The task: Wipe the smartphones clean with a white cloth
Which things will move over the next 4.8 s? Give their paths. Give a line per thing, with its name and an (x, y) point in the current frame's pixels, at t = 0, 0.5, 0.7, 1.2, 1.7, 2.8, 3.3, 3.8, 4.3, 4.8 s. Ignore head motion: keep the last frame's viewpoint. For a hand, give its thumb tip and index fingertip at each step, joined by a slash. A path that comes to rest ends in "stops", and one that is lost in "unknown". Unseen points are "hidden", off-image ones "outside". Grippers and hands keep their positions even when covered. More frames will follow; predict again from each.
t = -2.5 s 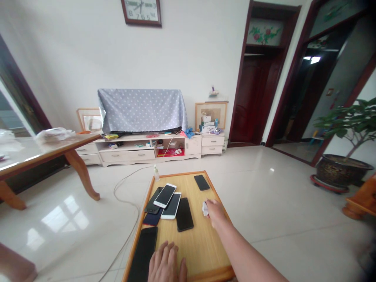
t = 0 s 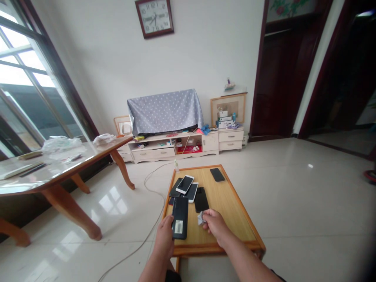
white cloth: (200, 219) (204, 219) (205, 220) (208, 220) (215, 216) (190, 224) (197, 212) (199, 208) (192, 214) (181, 223)
black smartphone with white label: (180, 217) (193, 228) (196, 227) (199, 221) (199, 221) (200, 220) (198, 223) (197, 224) (196, 223) (200, 218)
right hand: (203, 217)/(201, 217) (201, 213)/(203, 217) (203, 213)/(206, 216) (206, 212)/(207, 215) (213, 211)/(214, 213) (195, 229)/(190, 225) (195, 225)/(193, 216) (195, 221)/(194, 212) (191, 224)/(190, 215) (185, 226)/(182, 219)

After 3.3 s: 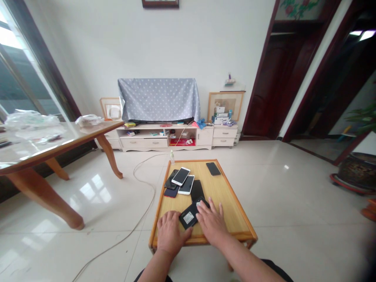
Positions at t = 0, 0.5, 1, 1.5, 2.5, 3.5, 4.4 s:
white cloth: (199, 204) (201, 201) (193, 206) (183, 215) (195, 201) (205, 204) (209, 216)
black smartphone with white label: (192, 215) (191, 214) (190, 213) (194, 208) (190, 214) (193, 212) (199, 216)
right hand: (197, 217)/(194, 208) (197, 214)/(195, 205) (193, 216)/(190, 207) (187, 218)/(183, 211) (194, 213)/(190, 207) (205, 214)/(204, 204) (207, 225)/(206, 222)

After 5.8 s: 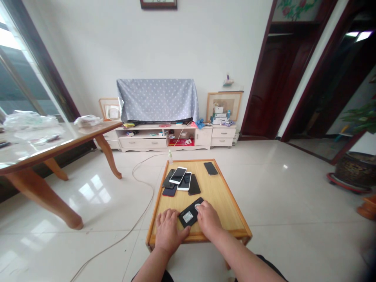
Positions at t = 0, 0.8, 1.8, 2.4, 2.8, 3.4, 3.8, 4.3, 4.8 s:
white cloth: (197, 207) (194, 203) (199, 198) (202, 205) (201, 204) (183, 214) (181, 213) (183, 215) (193, 210)
right hand: (201, 213)/(196, 214) (195, 212)/(190, 211) (197, 209)/(195, 202) (200, 217)/(198, 209) (200, 214)/(198, 208) (188, 220)/(183, 215) (183, 220)/(178, 214) (186, 224)/(182, 217) (194, 219)/(191, 214)

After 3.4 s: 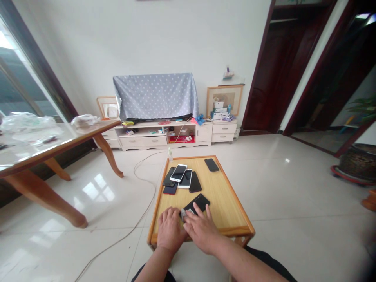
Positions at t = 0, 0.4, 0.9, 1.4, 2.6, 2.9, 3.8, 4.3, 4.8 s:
white cloth: (183, 213) (181, 212) (183, 214) (193, 209) (201, 195) (200, 202) (197, 201) (201, 197) (196, 199)
black smartphone with white label: (196, 207) (196, 206) (196, 207) (194, 208) (190, 209) stops
left hand: (185, 224)/(182, 213) (181, 224)/(181, 213) (183, 225)/(181, 213) (187, 223)/(180, 211) (177, 221)/(179, 208) (179, 221)/(181, 213) (181, 218)/(182, 216) stops
right hand: (188, 219)/(184, 215) (183, 220)/(179, 213) (186, 224)/(183, 217) (195, 218)/(192, 212) (205, 195)/(201, 193) (203, 195)/(200, 197) (200, 196)/(198, 201) (205, 193)/(202, 198) (200, 196)/(198, 201)

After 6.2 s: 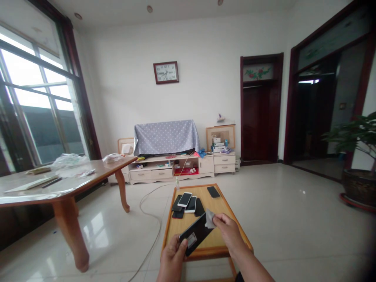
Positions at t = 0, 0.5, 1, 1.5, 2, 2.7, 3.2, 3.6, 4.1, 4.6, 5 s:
white cloth: (210, 219) (214, 227) (211, 220) (207, 227) (206, 224) (197, 222) (207, 213) (206, 227) (209, 247) (215, 232) (215, 224)
black smartphone with white label: (196, 233) (201, 221) (198, 223) (195, 225) (195, 231) (186, 235) (184, 239) (185, 240) (196, 247) (199, 245) (192, 240)
left hand: (188, 239)/(189, 243) (191, 236)/(191, 235) (192, 241)/(188, 237) (189, 244)/(185, 241) (188, 251)/(189, 244) (179, 258)/(181, 249) (176, 258)/(180, 252) (177, 260)/(181, 256) (179, 278)/(187, 260) (188, 264)/(188, 248) (182, 261)/(183, 251)
right hand: (214, 217)/(213, 223) (211, 225)/(212, 231) (213, 220)/(214, 224) (208, 227)/(210, 232) (206, 226)/(208, 231) (194, 224)/(196, 229) (201, 213)/(203, 205) (197, 237)/(195, 233) (201, 229)/(201, 229) (204, 228)/(203, 224) (219, 224)/(216, 213)

